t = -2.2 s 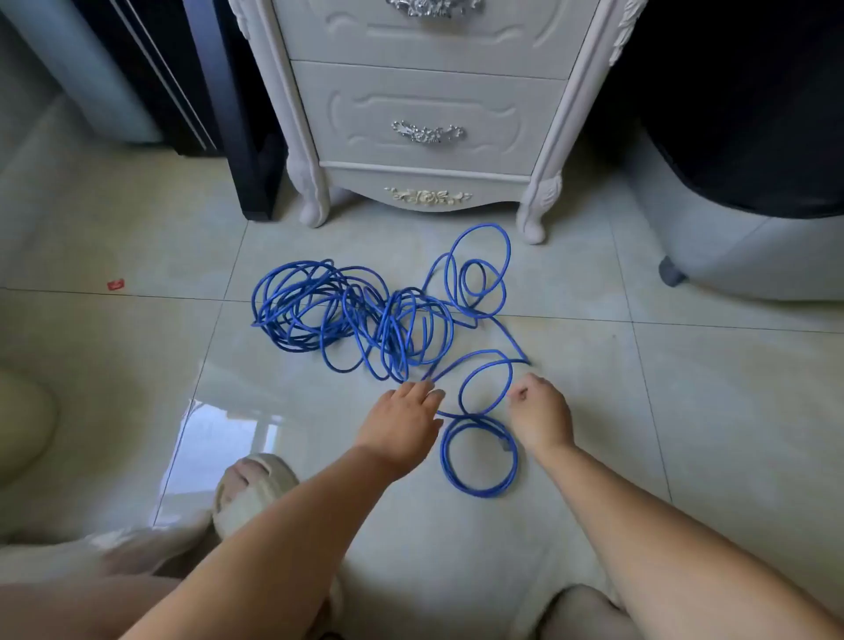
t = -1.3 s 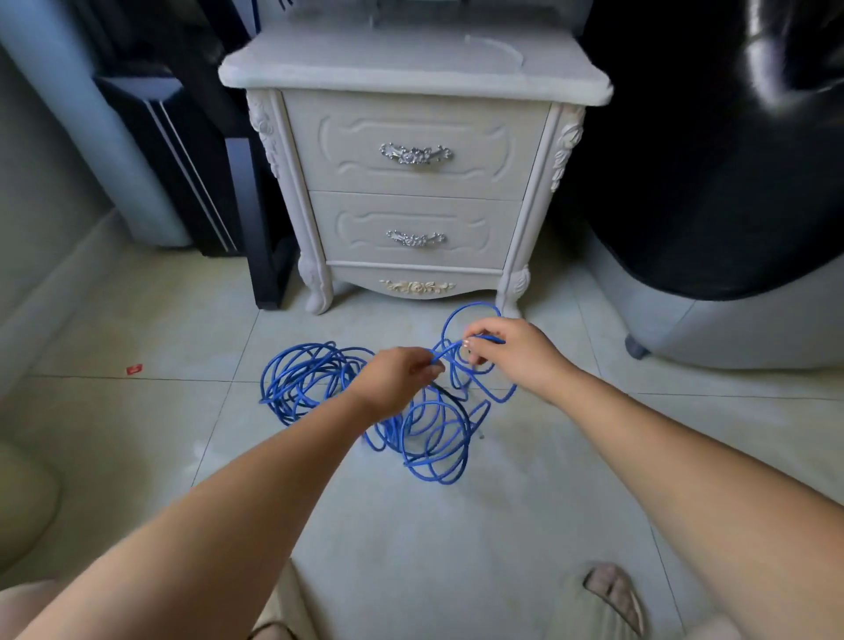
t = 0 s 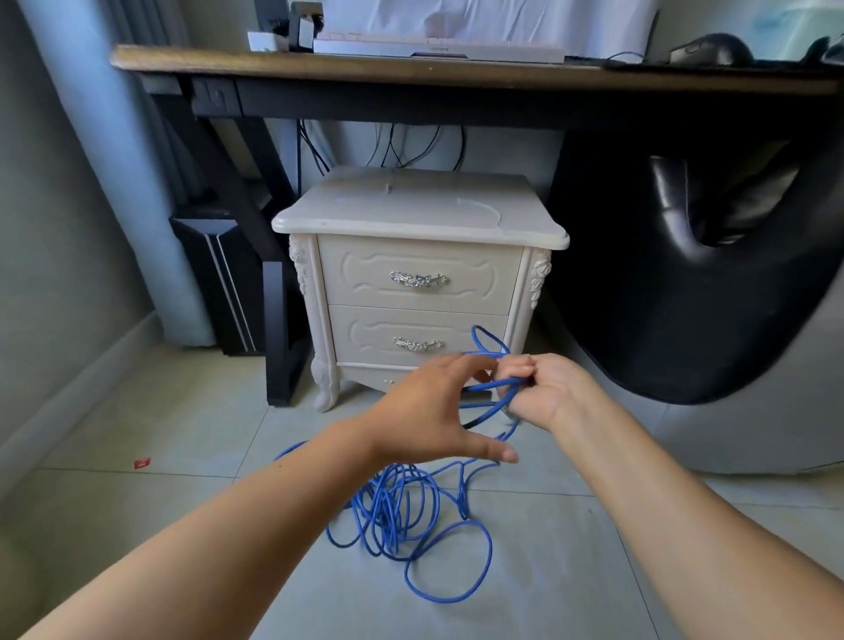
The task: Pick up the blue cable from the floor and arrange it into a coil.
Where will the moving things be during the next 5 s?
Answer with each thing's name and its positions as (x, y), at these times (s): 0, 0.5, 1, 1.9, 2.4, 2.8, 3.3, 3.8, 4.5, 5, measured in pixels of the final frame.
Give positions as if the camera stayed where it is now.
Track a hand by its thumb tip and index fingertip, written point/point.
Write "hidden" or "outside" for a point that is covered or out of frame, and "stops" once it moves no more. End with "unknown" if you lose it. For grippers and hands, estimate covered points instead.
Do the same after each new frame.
long blue cable: (448, 462) (437, 413) (428, 378) (429, 390) (426, 398) (432, 377) (431, 406) (421, 380) (429, 382) (431, 393)
left hand: (507, 451)/(502, 369) (423, 321)/(437, 330) (400, 300)/(399, 315) (395, 291)/(415, 319) (411, 287)/(403, 319) (396, 283)/(419, 307) (437, 302)/(437, 335) (400, 278)/(394, 308) (398, 301)/(420, 302) (425, 286)/(415, 317)
right hand: (504, 378)/(511, 350) (516, 311)/(508, 327) (474, 324)/(454, 322) (457, 309)/(436, 307) (446, 328)/(438, 335) (471, 310)/(462, 319) (451, 316)/(441, 325) (459, 336)/(465, 344) (474, 296)/(460, 312) (463, 286)/(445, 316)

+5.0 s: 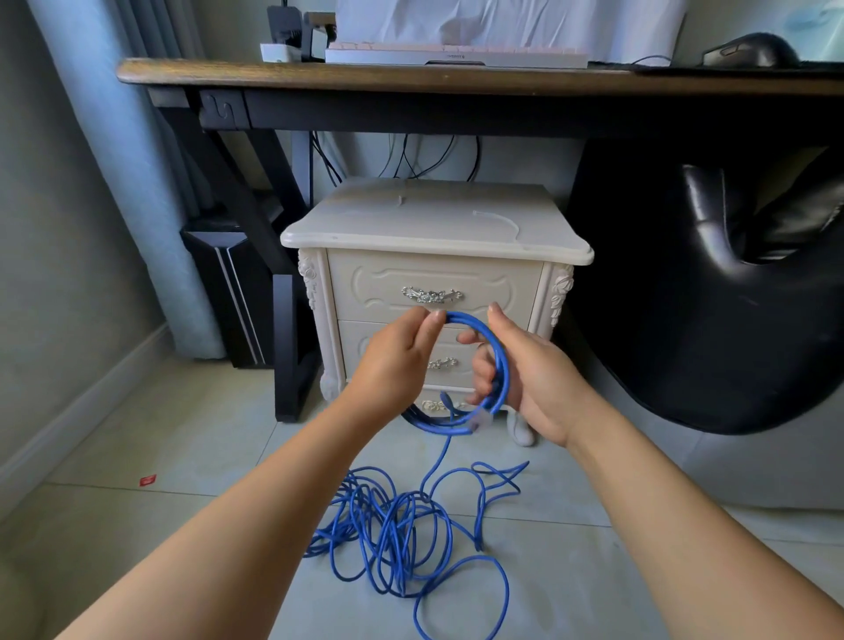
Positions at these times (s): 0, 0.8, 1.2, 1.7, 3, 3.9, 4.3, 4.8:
long blue cable: (446, 428) (445, 420) (450, 467) (443, 431) (457, 453) (454, 406) (454, 451) (448, 419)
left hand: (439, 310)/(429, 342) (424, 324)/(441, 339) (479, 361)/(458, 386) (439, 323)/(438, 351) (459, 362)/(461, 369) (422, 311)/(434, 339) (460, 330)/(457, 371) (444, 313)/(432, 349)
right hand: (482, 311)/(461, 343) (490, 326)/(475, 338) (452, 374)/(438, 316) (465, 401)/(459, 383) (467, 347)/(471, 366) (491, 328)/(480, 344) (463, 353)/(460, 358) (464, 409)/(469, 413)

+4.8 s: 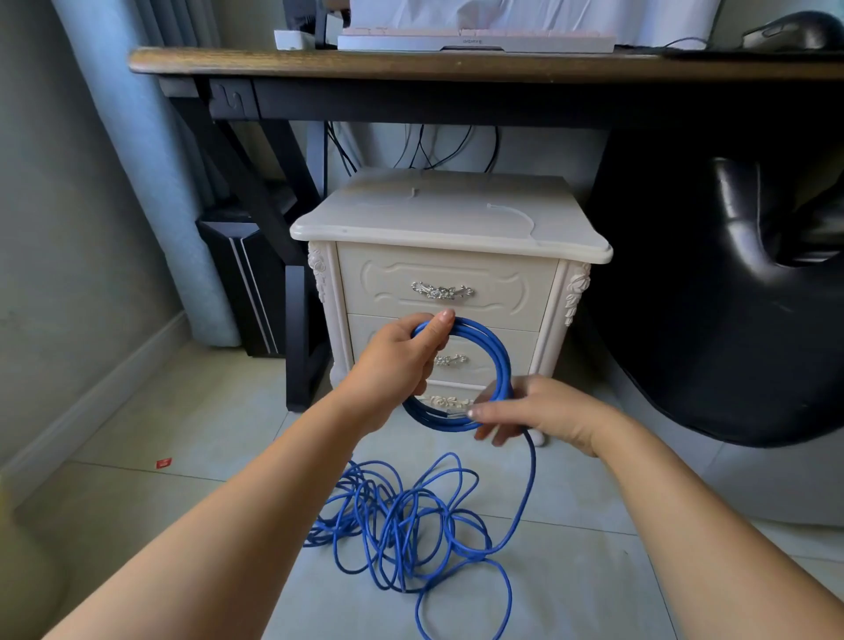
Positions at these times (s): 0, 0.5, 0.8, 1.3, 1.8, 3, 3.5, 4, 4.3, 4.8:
long blue cable: (448, 424) (443, 408) (440, 406) (472, 437) (462, 475) (449, 467) (451, 422) (460, 470) (457, 464) (462, 410)
left hand: (448, 313)/(434, 351) (414, 306)/(412, 340) (400, 306)/(409, 343) (456, 323)/(464, 353) (472, 340)/(458, 381) (459, 341)/(447, 384) (412, 307)/(423, 347) (473, 357)/(459, 392) (453, 331)/(436, 373) (422, 303)/(430, 347)
right hand: (466, 413)/(471, 418) (488, 349)/(478, 353) (483, 341)/(465, 342) (495, 342)/(480, 353) (475, 358)/(473, 351) (467, 358)/(463, 333) (485, 351)/(471, 358) (468, 363)/(468, 367) (469, 361)/(469, 333) (502, 335)/(488, 349)

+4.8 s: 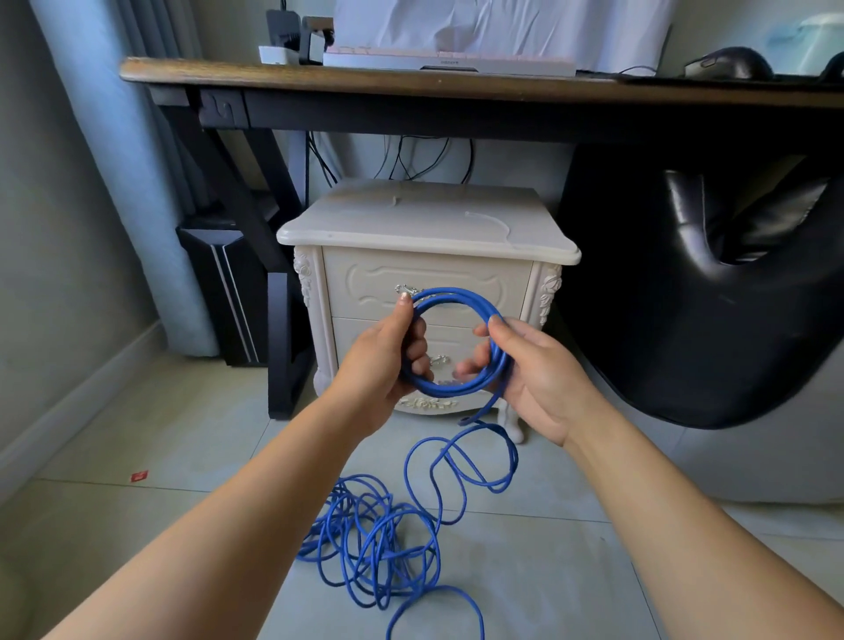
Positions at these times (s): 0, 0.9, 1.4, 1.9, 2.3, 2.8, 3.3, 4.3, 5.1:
long blue cable: (451, 392) (423, 422) (436, 413) (422, 442) (413, 434) (382, 421) (385, 426) (452, 413) (484, 431)
left hand: (412, 295)/(420, 335) (407, 297)/(403, 341) (411, 303)/(420, 340) (431, 326)/(416, 359) (404, 317)/(383, 348) (342, 308)/(342, 336) (346, 307)/(345, 338) (420, 422)/(436, 401) (456, 371)/(465, 376)
right hand: (485, 323)/(473, 336) (446, 378)/(440, 377) (463, 325)/(452, 336) (462, 323)/(443, 340) (439, 415)/(414, 421) (465, 416)/(448, 400) (451, 388)/(437, 385) (482, 331)/(510, 351) (535, 325)/(540, 327)

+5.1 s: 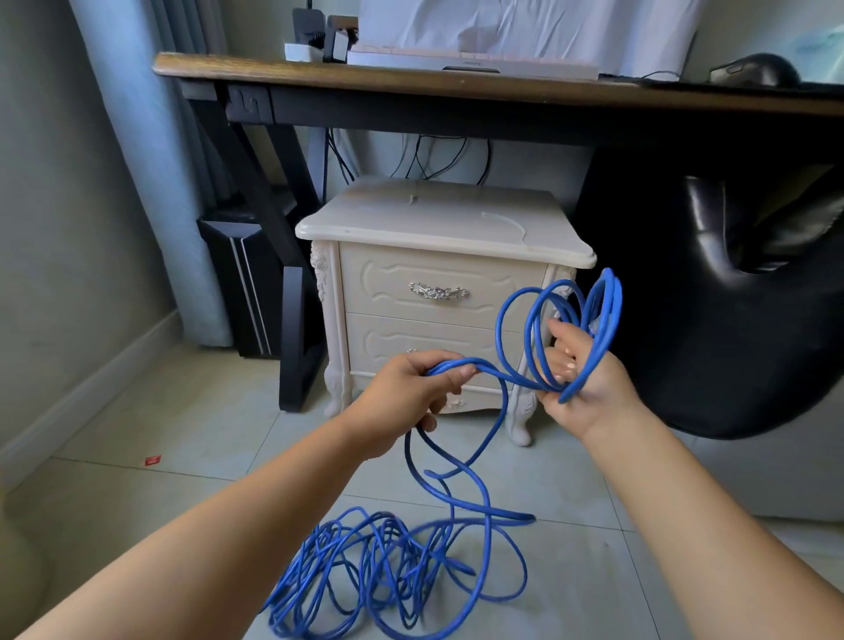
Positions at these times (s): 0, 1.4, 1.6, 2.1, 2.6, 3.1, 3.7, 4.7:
long blue cable: (494, 429) (485, 462) (480, 451) (456, 444) (438, 470) (415, 433) (434, 405) (432, 406)
left hand: (470, 368)/(478, 373) (493, 390)/(491, 391) (471, 391)/(507, 392) (505, 379)/(492, 352) (487, 377)/(455, 383) (420, 331)/(420, 335) (409, 294)/(429, 299) (409, 290)/(410, 324)
right hand: (549, 327)/(554, 328) (519, 384)/(515, 391) (533, 374)/(532, 378) (503, 365)/(507, 373) (477, 383)/(483, 381) (474, 393)/(476, 409) (446, 348)/(442, 322) (454, 368)/(452, 361)

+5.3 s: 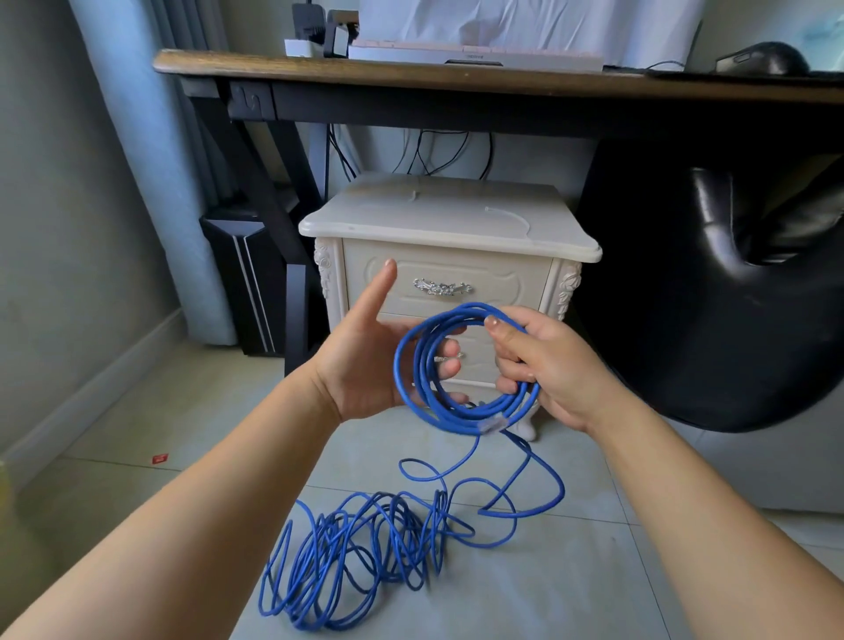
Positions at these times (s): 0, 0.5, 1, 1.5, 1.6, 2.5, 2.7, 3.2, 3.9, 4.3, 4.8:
long blue cable: (455, 422) (461, 427) (442, 395) (458, 405) (462, 433) (454, 437) (443, 405) (461, 385) (464, 420) (467, 412) (502, 375)
left hand: (409, 266)/(470, 337) (469, 307)/(470, 334) (400, 289)/(419, 321) (428, 300)/(437, 331) (439, 296)/(443, 342) (461, 325)/(442, 353) (422, 296)/(417, 329) (421, 299)/(436, 340) (475, 328)/(459, 339) (465, 305)/(456, 333) (479, 379)/(477, 397)
right hand: (484, 322)/(469, 324) (486, 298)/(482, 343) (468, 337)/(466, 343) (484, 334)/(475, 335) (479, 350)/(473, 353) (462, 357)/(457, 327) (458, 389)/(456, 392) (501, 312)/(485, 325) (470, 329)/(478, 341) (484, 333)/(492, 369) (555, 305)/(574, 326)

